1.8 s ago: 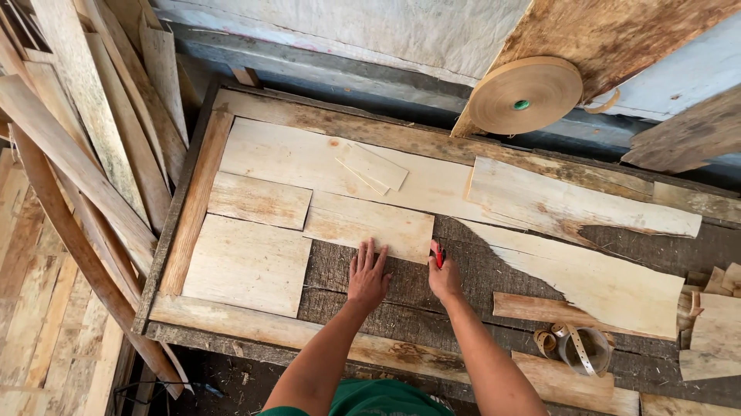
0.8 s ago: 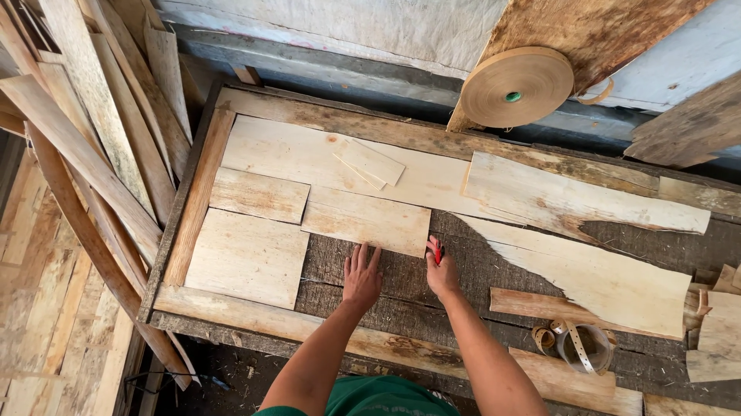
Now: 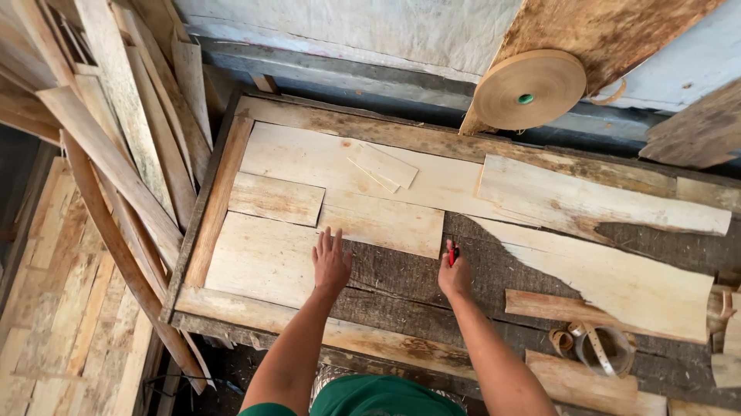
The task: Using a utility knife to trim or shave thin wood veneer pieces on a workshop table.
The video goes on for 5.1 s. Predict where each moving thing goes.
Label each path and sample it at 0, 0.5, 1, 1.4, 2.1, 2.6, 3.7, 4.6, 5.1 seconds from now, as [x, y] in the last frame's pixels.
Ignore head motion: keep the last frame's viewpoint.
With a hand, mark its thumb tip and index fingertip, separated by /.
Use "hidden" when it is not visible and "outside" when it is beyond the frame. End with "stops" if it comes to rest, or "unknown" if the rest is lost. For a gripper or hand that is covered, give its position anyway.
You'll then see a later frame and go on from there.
red utility knife: [452, 253] [445, 253] [442, 241] [422, 229] [350, 243] [351, 243] [367, 245] [385, 247] [401, 250]
left hand: [349, 253]/[338, 229] [350, 235]/[358, 214] [352, 229]/[353, 219] stops
right hand: [446, 252]/[449, 241] [440, 250]/[444, 243] [437, 236]/[438, 236] [426, 234]/[422, 225] [352, 245]/[347, 239] [354, 244]/[351, 241] [369, 247]/[365, 244] [385, 249]/[383, 248] [402, 254]/[399, 251]

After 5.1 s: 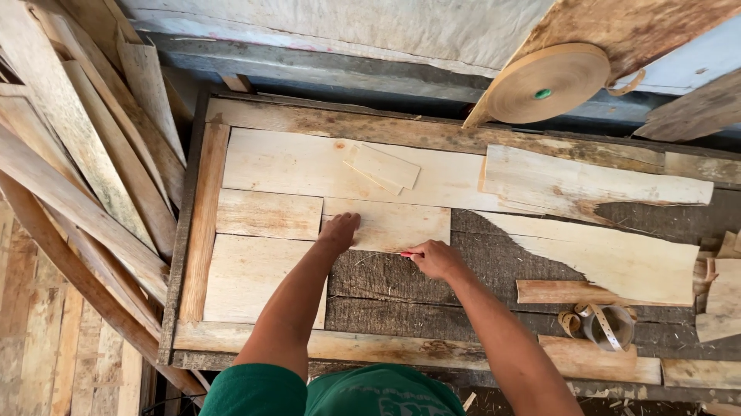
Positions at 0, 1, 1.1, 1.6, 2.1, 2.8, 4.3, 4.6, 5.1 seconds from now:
red utility knife: [412, 254] [421, 255] [426, 257] [442, 258] [460, 260] [460, 260] [463, 260] [464, 258] [473, 260]
left hand: [353, 241]/[355, 227] [391, 245]/[376, 237] stops
right hand: [415, 258]/[410, 255] [426, 261]/[417, 258] [430, 260]/[422, 256] [447, 263]/[440, 259] [465, 264]/[459, 261] [463, 267]/[456, 262] [468, 264]/[461, 260] [470, 264]/[463, 260] [478, 264]/[472, 261]

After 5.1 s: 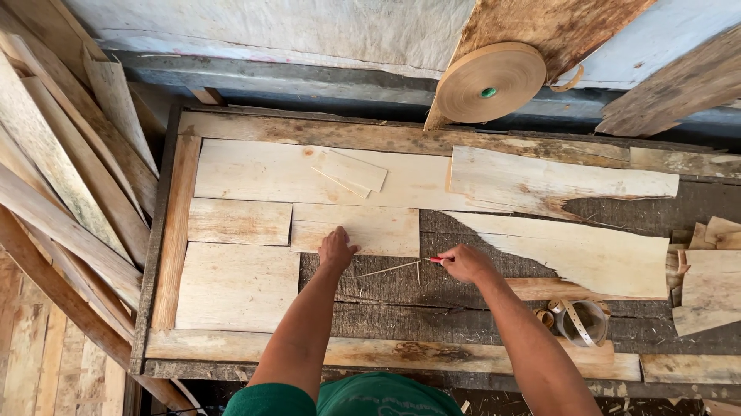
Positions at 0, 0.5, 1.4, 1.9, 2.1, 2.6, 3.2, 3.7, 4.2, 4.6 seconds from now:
red utility knife: [440, 260] [426, 261] [453, 251] stops
thin veneer sliver: [388, 269] [388, 269] [387, 271] [387, 277] [388, 279] [389, 300] [400, 350] [463, 324] hidden hidden
left hand: [360, 248]/[346, 242] [359, 248]/[344, 241] [362, 283]/[359, 275] [361, 281]/[359, 279] [355, 279]/[356, 275] [365, 294]/[367, 290] [384, 324]/[379, 320] [428, 301]/[423, 295] [428, 290]/[424, 285] [435, 277]/[432, 274]
right hand: [443, 263]/[439, 261] [427, 266]/[422, 261] [422, 267]/[407, 255] [415, 274]/[416, 271] [411, 279]/[417, 274] [418, 290]/[420, 292] [405, 366]/[406, 361] [450, 318]/[449, 311] [454, 280]/[466, 265] [451, 268]/[462, 250]

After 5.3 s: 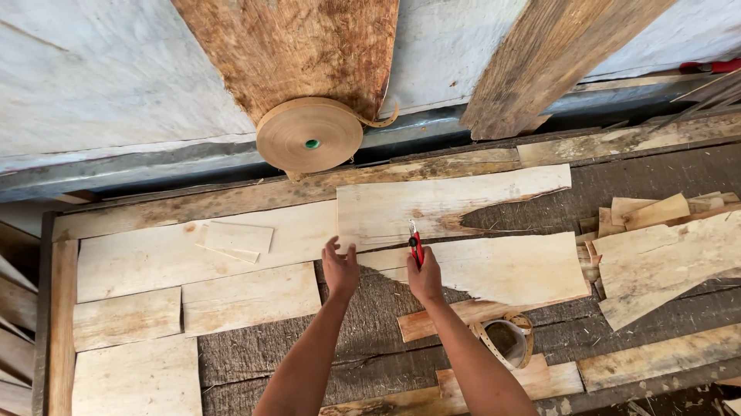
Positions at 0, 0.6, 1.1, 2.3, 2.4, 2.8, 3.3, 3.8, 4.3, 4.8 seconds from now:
red utility knife: [416, 247] [432, 248] [441, 265] [383, 346] [383, 346] [350, 330] [357, 328] [349, 322] [329, 299] [330, 299]
long forked veneer sheet: [446, 206] [443, 209] [411, 236] [333, 325] [331, 325] [325, 328] [323, 326] [320, 328] [319, 329] [321, 334]
left hand: [353, 245]/[337, 238] [344, 234]/[344, 227] [302, 278]/[307, 268] [206, 365]/[211, 355] [203, 366]/[210, 356] [205, 373]/[205, 361] [205, 379]/[202, 364] stops
right hand: [408, 253]/[416, 258] [416, 257]/[417, 260] [423, 266]/[424, 268] [369, 347]/[369, 365] [366, 352]/[372, 368] [334, 345]/[345, 345] [339, 342]/[345, 344] [340, 335]/[343, 328] [329, 314]/[333, 300] [334, 313]/[334, 300]

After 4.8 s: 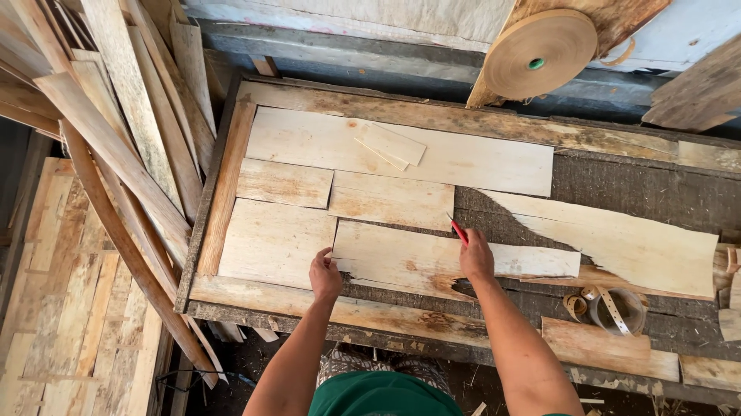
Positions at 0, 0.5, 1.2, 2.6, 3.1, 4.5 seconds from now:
red utility knife: [459, 230] [462, 220] [462, 219] [462, 239] [460, 238] [474, 260]
left hand: [333, 261]/[330, 249] [332, 260]/[327, 250] [335, 260]/[332, 254] [359, 265]/[350, 248] [431, 270]/[428, 243] [436, 271]/[431, 244]
right hand: [463, 242]/[466, 231] [463, 234]/[469, 223] [462, 231]/[469, 221] [457, 245]/[465, 239] [456, 245]/[463, 237] [470, 268]/[470, 264]

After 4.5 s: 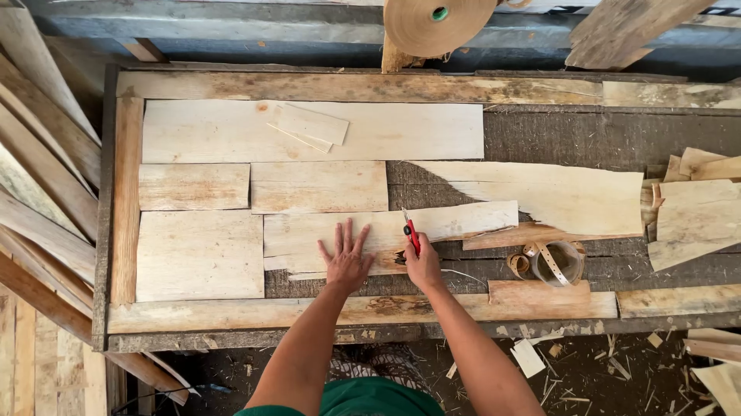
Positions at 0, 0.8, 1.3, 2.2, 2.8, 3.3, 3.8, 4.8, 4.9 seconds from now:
red utility knife: [412, 235] [377, 233] [377, 234] [374, 236] [375, 242] [376, 261] [379, 276] [383, 298] [386, 284]
left hand: [375, 253]/[367, 225] [363, 253]/[357, 223] [360, 256]/[361, 225] [361, 252]/[361, 222] [361, 252]/[361, 222] [362, 254]/[361, 222] [362, 254]/[366, 224] [370, 268]/[371, 226] [369, 270]/[369, 226]
right hand: [409, 243]/[409, 239] [377, 250]/[386, 219] [377, 253]/[385, 220] [372, 252]/[381, 219] [373, 261]/[383, 228] [374, 282]/[384, 247] [376, 296]/[386, 261] [382, 315]/[393, 283] [382, 301]/[396, 267]

